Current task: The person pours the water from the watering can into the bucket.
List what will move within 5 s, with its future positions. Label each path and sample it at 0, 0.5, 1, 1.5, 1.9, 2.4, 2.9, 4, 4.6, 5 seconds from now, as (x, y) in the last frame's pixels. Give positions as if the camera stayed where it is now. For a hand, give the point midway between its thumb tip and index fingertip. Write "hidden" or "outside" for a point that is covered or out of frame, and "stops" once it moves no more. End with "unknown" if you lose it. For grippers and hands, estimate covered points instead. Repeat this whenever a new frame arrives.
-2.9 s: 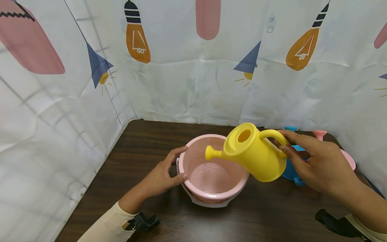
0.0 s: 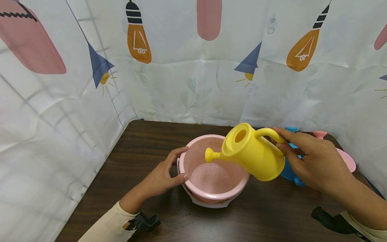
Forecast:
right hand: (272, 137) (273, 139) (272, 138) (271, 136) (270, 136) (270, 137) (271, 137) (265, 137) (259, 137) (254, 137)

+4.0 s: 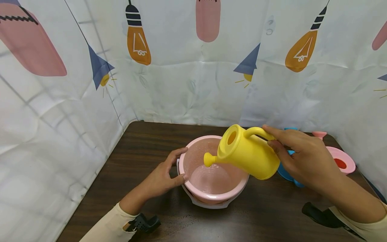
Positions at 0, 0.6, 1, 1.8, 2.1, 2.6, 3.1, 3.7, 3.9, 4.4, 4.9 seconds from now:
yellow watering can: (249, 152) (246, 153) (244, 153) (240, 153) (238, 153) (235, 154) (234, 154) (237, 154) (240, 153) (248, 153) (254, 153)
right hand: (263, 137) (257, 137) (252, 137) (243, 137) (239, 135) (233, 135) (231, 134) (237, 136) (242, 137) (259, 137) (273, 141)

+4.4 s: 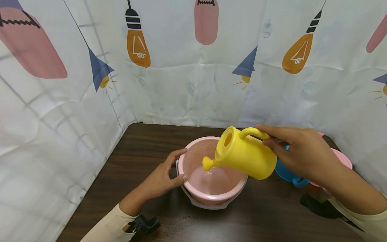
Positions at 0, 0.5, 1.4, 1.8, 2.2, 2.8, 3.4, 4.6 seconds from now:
yellow watering can: (246, 153) (252, 153) (262, 156) (264, 158) (268, 156) (276, 146) (276, 141) (271, 144)
right hand: (257, 138) (271, 142) (289, 153) (292, 159) (297, 162) (302, 157) (296, 157) (280, 163)

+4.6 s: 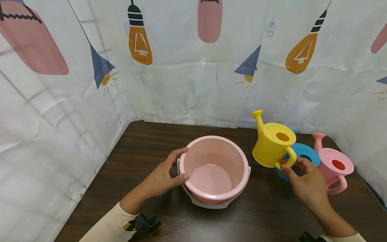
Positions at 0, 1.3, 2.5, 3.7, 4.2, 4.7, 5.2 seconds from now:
yellow watering can: (273, 145) (271, 156) stops
right hand: (282, 164) (277, 175) (273, 178) (295, 180) (311, 181) (305, 180) (304, 181)

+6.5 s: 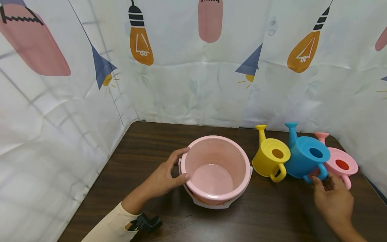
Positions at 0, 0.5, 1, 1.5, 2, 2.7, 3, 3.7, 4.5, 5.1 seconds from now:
blue watering can: (307, 157) (312, 151) (319, 144) (319, 138) (311, 137) (292, 145) (285, 149) (277, 155) (270, 163) (266, 162)
right hand: (316, 176) (328, 170) (338, 161) (341, 153) (335, 151) (320, 157) (313, 160) (309, 162) (299, 166) (296, 163)

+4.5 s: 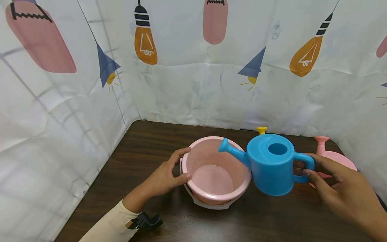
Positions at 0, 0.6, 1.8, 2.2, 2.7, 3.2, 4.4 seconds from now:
blue watering can: (272, 164) (268, 163) (264, 162) stops
right hand: (300, 168) (297, 165) (289, 159) (289, 157) (285, 154) stops

